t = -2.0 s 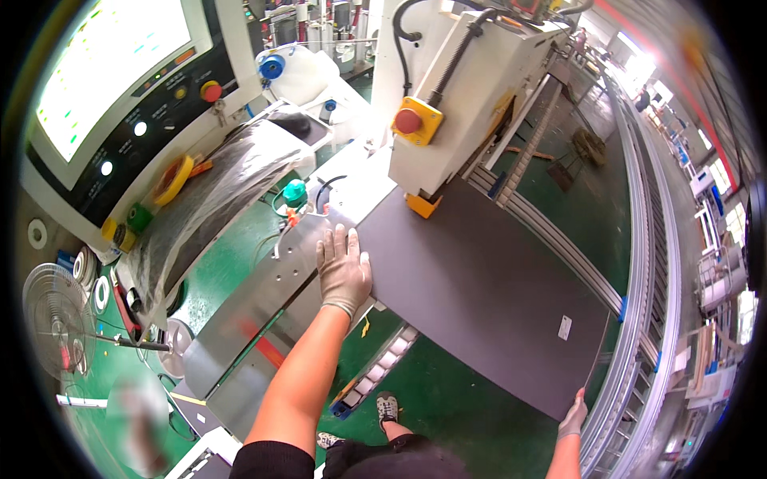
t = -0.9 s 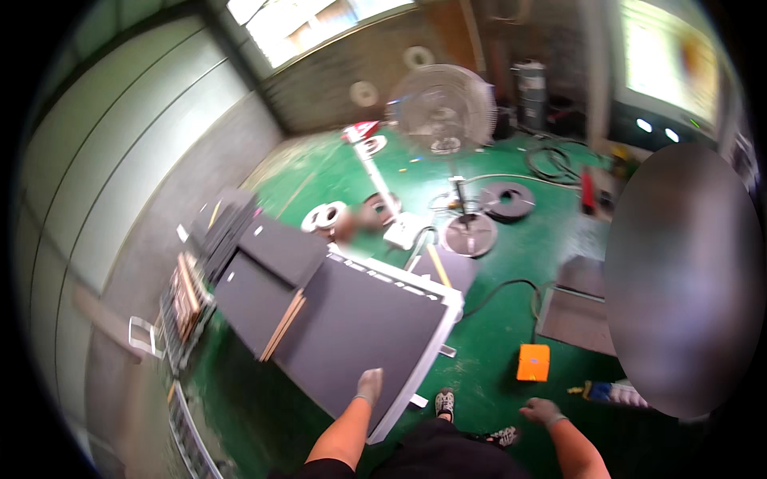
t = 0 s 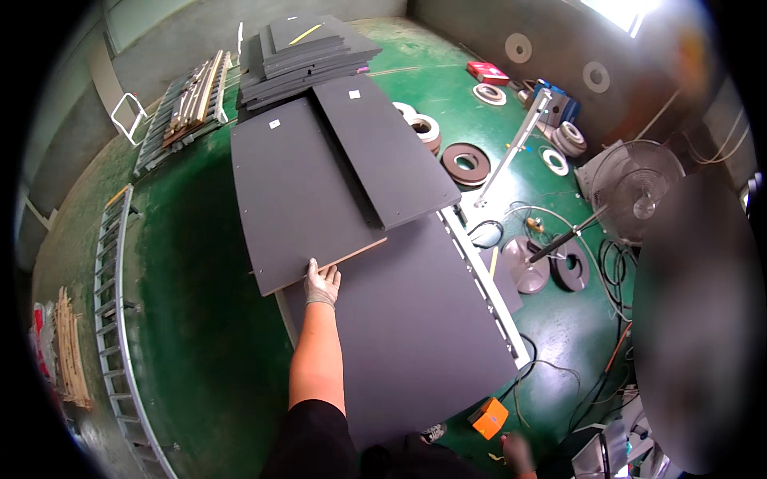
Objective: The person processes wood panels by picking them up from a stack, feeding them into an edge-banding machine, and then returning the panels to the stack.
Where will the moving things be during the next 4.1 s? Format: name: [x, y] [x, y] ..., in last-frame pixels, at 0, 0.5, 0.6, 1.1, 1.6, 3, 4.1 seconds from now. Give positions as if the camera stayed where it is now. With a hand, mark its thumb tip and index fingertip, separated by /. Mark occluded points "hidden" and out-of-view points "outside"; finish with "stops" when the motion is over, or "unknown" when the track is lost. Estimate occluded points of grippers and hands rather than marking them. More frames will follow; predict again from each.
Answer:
wide dark gray panel: [300, 192] [288, 247] [288, 281] [285, 378] [435, 427] outside hidden
left hand: [309, 257]/[317, 259] [315, 351]/[324, 349] [317, 387]/[326, 379] [260, 465]/[272, 458] [226, 409]/[230, 407] [577, 469]/[588, 454] outside/[600, 473]
right hand: [504, 438]/[503, 443] [461, 389]/[463, 391] [424, 370]/[426, 366] [345, 344]/[347, 346] [469, 413]/[461, 411] outside outside

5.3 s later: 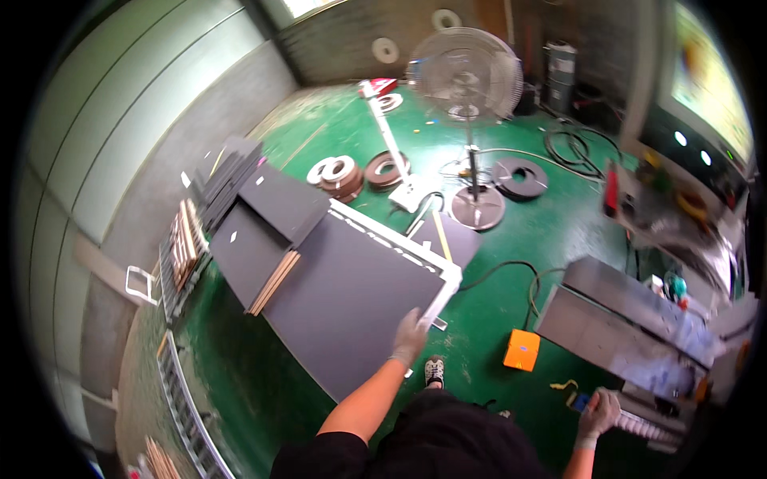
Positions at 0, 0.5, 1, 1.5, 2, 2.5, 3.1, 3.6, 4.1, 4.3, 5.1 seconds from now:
narrow dark gray panel: [285, 201] [285, 201] [283, 205] [281, 208] [293, 211] [340, 268] [442, 304] [542, 356] [607, 356] [641, 374] [687, 402]
left hand: [423, 318]/[417, 309] [312, 284]/[315, 290] [300, 249]/[304, 257] [304, 250]/[303, 258] [319, 271]/[324, 275] [358, 313]/[366, 311] [296, 260]/[319, 254] [381, 292]/[394, 294] [451, 325]/[464, 338] [509, 365]/[505, 382] [457, 382]/[458, 379]
right hand: [595, 392]/[598, 391] [605, 391]/[610, 397] [512, 420]/[516, 423] [503, 361]/[504, 359] [479, 371]/[485, 371] [420, 314]/[425, 323] [556, 394]/[556, 397] [606, 442]/[603, 428] [615, 404]/[614, 429] [653, 420]/[651, 438] [622, 403]/[624, 401]

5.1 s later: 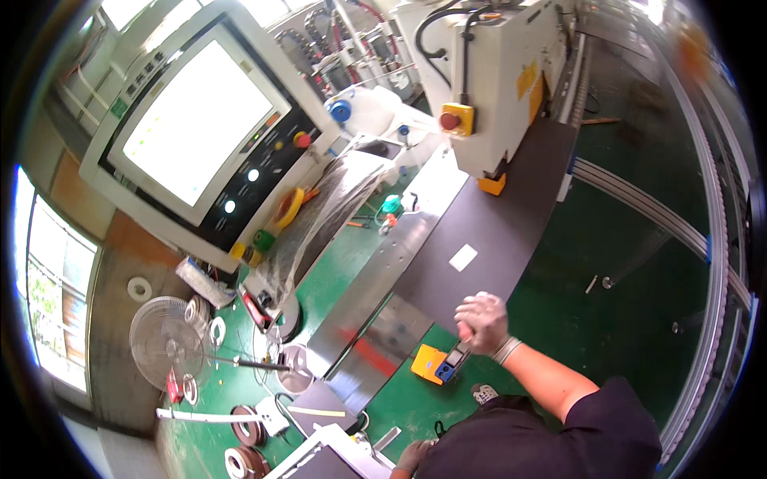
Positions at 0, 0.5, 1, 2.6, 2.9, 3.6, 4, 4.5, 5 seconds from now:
narrow dark gray panel: [494, 225] [490, 199] hidden hidden hidden hidden hidden hidden hidden
narrow dark gray panel: outside outside outside outside [356, 477] [403, 389] [403, 356] [444, 307] [473, 255]
left hand: [431, 445]/[432, 442] [415, 461]/[419, 460] outside outside outside outside [332, 476]/[340, 465] [394, 433]/[419, 427] [456, 402]/[454, 400]
right hand: [467, 321]/[465, 319] [502, 251]/[502, 241] [501, 249]/[505, 241] [357, 461]/[368, 458] [386, 453]/[395, 434] [517, 313]/[518, 310] [420, 381]/[418, 370] [490, 285]/[490, 282] [467, 309]/[465, 300]

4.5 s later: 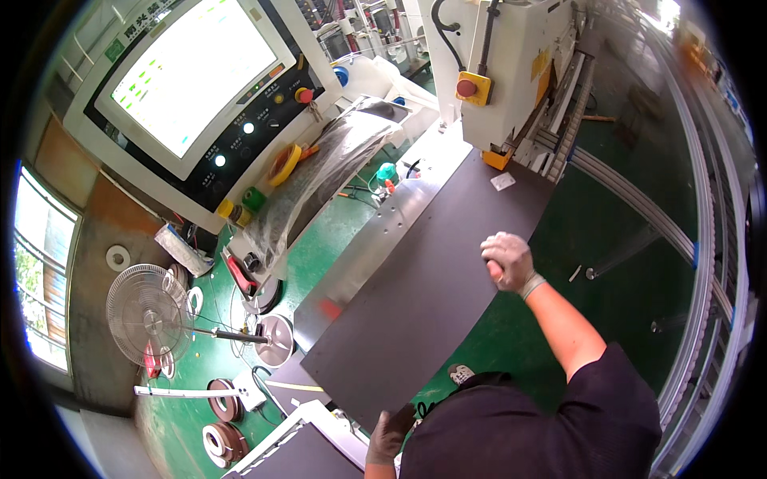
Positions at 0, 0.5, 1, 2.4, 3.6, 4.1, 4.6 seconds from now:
narrow dark gray panel: [431, 281] [466, 229] [496, 204] hidden hidden hidden hidden
narrow dark gray panel: outside outside outside outside [292, 472] [337, 418] [385, 343]
left hand: [382, 412]/[406, 405] [445, 381]/[442, 378] outside outside outside outside/[284, 474] [317, 463]/[319, 452]
right hand: [491, 259]/[490, 256] [463, 283]/[462, 273] [511, 229]/[509, 223] [511, 363]/[515, 360] [360, 420]/[375, 401] [463, 324]/[464, 328] [430, 346]/[455, 331]

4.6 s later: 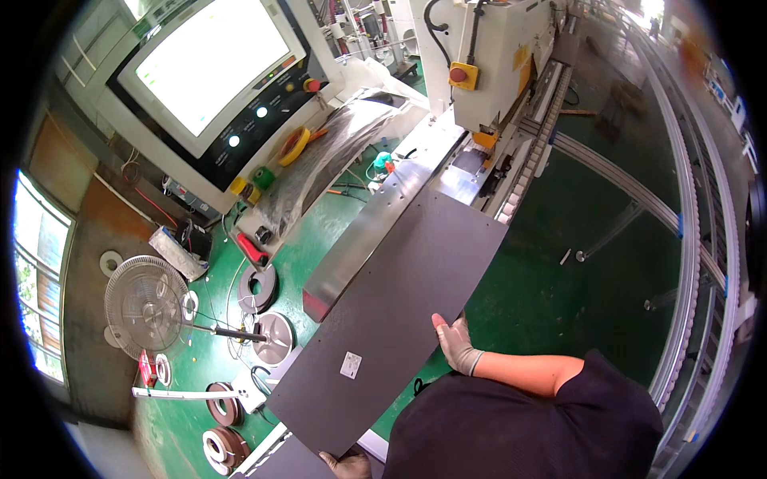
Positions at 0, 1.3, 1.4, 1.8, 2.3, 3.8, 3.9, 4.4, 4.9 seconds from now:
narrow dark gray panel: [393, 314] [466, 202] [468, 197] [462, 185] hidden hidden hidden hidden hidden
left hand: [327, 452]/[329, 440] [414, 413]/[411, 410] [404, 443]/[404, 443] [417, 456]/[421, 456] outside outside outside outside outside
right hand: [436, 315]/[459, 301] [481, 244]/[505, 238] [490, 230]/[509, 227] [490, 200]/[495, 210] [471, 204]/[474, 195] [377, 301]/[366, 274] [386, 291]/[376, 265] [403, 272]/[388, 251] [404, 274]/[389, 249]

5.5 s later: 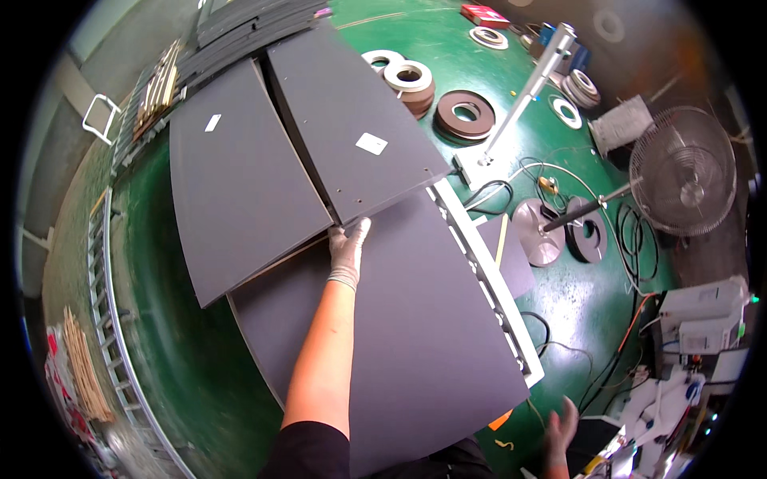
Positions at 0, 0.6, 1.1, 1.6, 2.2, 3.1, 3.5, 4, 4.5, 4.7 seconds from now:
stack of narrow dark gray panels: [350, 120] [363, 133] [368, 137] [388, 150] [399, 167] [456, 289] [449, 274] stops
stack of wide dark gray panels: [240, 180] [240, 180] [240, 180] [240, 180] [240, 180] [240, 180] [240, 180] [240, 191] [249, 206] [259, 242]
left hand: [368, 219]/[349, 209] [371, 245]/[340, 214] [348, 245]/[320, 228] [341, 231]/[333, 219] [372, 291]/[363, 280] [409, 405]/[404, 401] [223, 305]/[223, 306] [200, 249]/[220, 249] [211, 276]/[231, 272] [227, 324]/[247, 320]
right hand: [556, 415]/[568, 402] [414, 126]/[422, 127] [422, 129]/[415, 140] [463, 154]/[450, 165] [481, 223]/[466, 200] [517, 345]/[530, 312] [371, 240]/[390, 210] [341, 210]/[341, 205] [347, 242]/[348, 229] [363, 305]/[365, 281]

